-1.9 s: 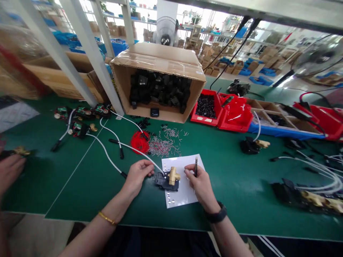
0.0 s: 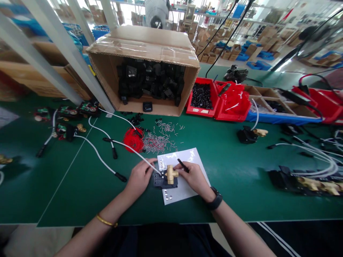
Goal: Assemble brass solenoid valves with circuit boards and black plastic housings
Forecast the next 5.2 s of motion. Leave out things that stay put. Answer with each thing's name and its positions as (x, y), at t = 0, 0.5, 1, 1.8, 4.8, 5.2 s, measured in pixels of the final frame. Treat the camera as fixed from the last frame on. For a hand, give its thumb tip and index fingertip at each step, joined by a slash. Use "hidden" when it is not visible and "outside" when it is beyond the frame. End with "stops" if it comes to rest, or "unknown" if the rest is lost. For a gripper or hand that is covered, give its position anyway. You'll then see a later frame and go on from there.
brass valve with black housing and white cable: (166, 178) (234, 135) stops
brass valve with circuit board and white cable: (67, 131) (67, 131) (67, 131) (67, 131) (73, 161) (151, 167)
black tweezers: (183, 166) (189, 161) (184, 123) (187, 192) (203, 165) (166, 166)
left hand: (152, 166)/(157, 161) (158, 154)/(158, 154) (144, 166)/(147, 163) (155, 197)/(158, 197) (50, 180)/(61, 147) (145, 184)/(149, 154)
right hand: (177, 170)/(174, 170) (182, 160)/(178, 158) (185, 127)/(184, 128) (183, 190)/(179, 191) (179, 167)/(173, 165) (158, 168)/(155, 173)

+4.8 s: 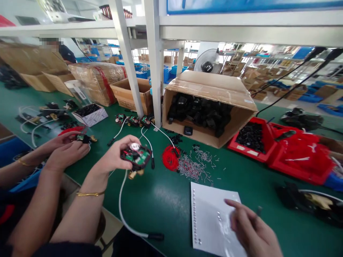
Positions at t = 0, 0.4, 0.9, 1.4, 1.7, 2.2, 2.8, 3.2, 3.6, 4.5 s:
brass valve with circuit board and white cable: (136, 158) (189, 192) (186, 199) (189, 210) (189, 209) (187, 207) (182, 190) (183, 190) (183, 191) (184, 188)
black tweezers: (257, 216) (208, 197) (206, 208) (224, 203) (217, 198) (217, 197) (217, 202) (212, 202) stops
left hand: (134, 167)/(139, 146) (188, 205)/(192, 177) (196, 215)/(187, 185) (195, 232)/(195, 209) (196, 226)/(198, 204) (194, 225)/(196, 204) (188, 205)/(178, 177) (189, 204)/(183, 180) (188, 204)/(182, 180) (188, 203)/(179, 175)
right hand: (226, 204)/(213, 199) (201, 194)/(194, 199) (202, 204)/(194, 199) (222, 195)/(211, 197) (207, 189)/(205, 192) (206, 190)/(206, 194) (210, 197)/(210, 198) (203, 197)/(204, 198) (201, 196)/(202, 196) (201, 194)/(201, 195)

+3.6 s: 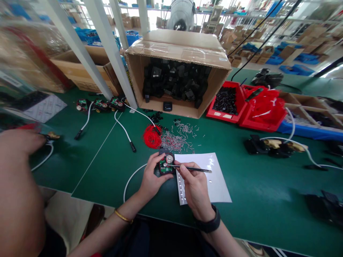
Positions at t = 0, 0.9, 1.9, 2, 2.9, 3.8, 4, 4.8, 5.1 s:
brass valve with circuit board and white cable: (166, 165) (166, 162) (164, 159) (163, 159) (165, 164) (176, 171) stops
black tweezers: (191, 168) (191, 168) (180, 108) (197, 124) (211, 172) (193, 170) (192, 173) (192, 168) (194, 174)
black plastic housing cover: (168, 106) (168, 106) (175, 110) (190, 138) (208, 187) (183, 168) (178, 167) (179, 170) (185, 175)
right hand: (181, 166)/(183, 165) (180, 164)/(182, 164) (180, 111)/(178, 115) (192, 126)/(194, 136) (210, 172)/(197, 172) (183, 175)/(181, 165) (178, 178)/(179, 170) (178, 183)/(188, 155) (181, 186)/(185, 158)

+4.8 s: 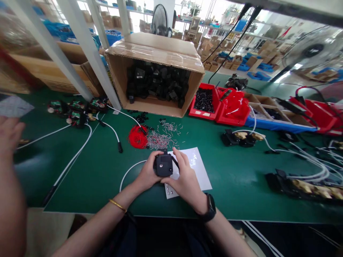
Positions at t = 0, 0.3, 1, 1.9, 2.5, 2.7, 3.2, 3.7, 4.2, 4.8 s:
brass valve with circuit board and white cable: (162, 166) (162, 166) (163, 163) (165, 163) (165, 164) (165, 163) (158, 159) (167, 170) (164, 164) (163, 162)
black tweezers: (175, 162) (176, 165) (188, 160) (185, 155) (186, 155) (185, 155) (184, 167) (184, 158) (180, 166) (179, 164)
black plastic housing cover: (164, 166) (168, 168) (179, 172) (179, 172) (179, 172) (179, 172) (176, 172) (180, 169) (166, 164) (165, 162)
left hand: (169, 177)/(163, 155) (167, 172)/(163, 153) (170, 174)/(164, 153) (171, 177)/(165, 153) (171, 177)/(165, 154) (171, 177)/(165, 154) (166, 168)/(152, 147) (171, 180)/(172, 162) (169, 174)/(162, 153) (162, 155)/(161, 146)
right hand: (163, 178)/(171, 150) (165, 178)/(168, 152) (188, 155)/(183, 159) (173, 158)/(174, 157) (173, 158)/(175, 158) (173, 158)/(174, 157) (171, 178)/(179, 161) (180, 167)/(176, 158) (168, 169)/(167, 162) (166, 167)/(167, 164)

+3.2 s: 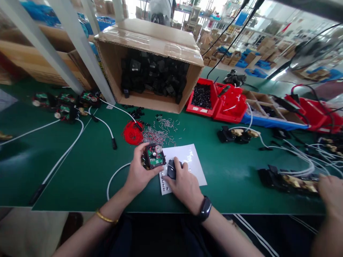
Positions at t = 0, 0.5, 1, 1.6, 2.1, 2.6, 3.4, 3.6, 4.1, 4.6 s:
brass valve with circuit board and white cable: (154, 156) (163, 168) (161, 162) (160, 160) (170, 161) (170, 170) stops
black tweezers: (181, 165) (181, 156) (176, 164) (176, 162) (174, 178) (189, 134) (189, 155) (188, 157) (188, 166) (172, 141)
black plastic housing cover: (172, 169) (176, 166) (163, 162) (161, 160) (170, 167) (171, 175) stops
left hand: (163, 166)/(148, 145) (168, 177)/(168, 160) (165, 172)/(159, 151) (158, 152)/(158, 143) (110, 139)/(113, 144) (160, 126)/(160, 126) (143, 163)/(140, 163) (152, 154)/(149, 159) (162, 160)/(161, 159) (162, 163)/(166, 165)
right hand: (168, 175)/(176, 159) (177, 166)/(173, 156) (164, 168)/(163, 160) (162, 165)/(163, 162) (183, 173)/(172, 167) (188, 141)/(185, 138) (182, 159)/(182, 157) (181, 162)/(179, 161) (184, 163)/(178, 162) (176, 142)/(173, 144)

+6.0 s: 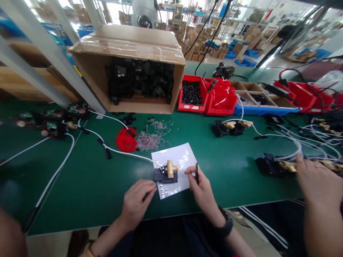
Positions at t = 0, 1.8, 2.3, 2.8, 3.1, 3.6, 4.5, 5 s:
brass valve with circuit board and white cable: (166, 173) hidden (210, 132) stops
brass valve with circuit board and white cable: (54, 129) (54, 129) (49, 127) (113, 169) (143, 172) (147, 174) (152, 183) (152, 183)
black tweezers: (197, 173) hidden hidden (167, 159) (162, 160) (166, 160) (173, 159) (173, 158)
black plastic housing cover: (168, 179) hidden (210, 136) stops
left hand: (153, 188)/(157, 188) (152, 148)/(145, 131) (59, 128)/(41, 127) (112, 186)/(107, 159) (137, 182)/(138, 156) (152, 183)/(144, 163) (158, 192)/(159, 174) (157, 193)/(158, 172)

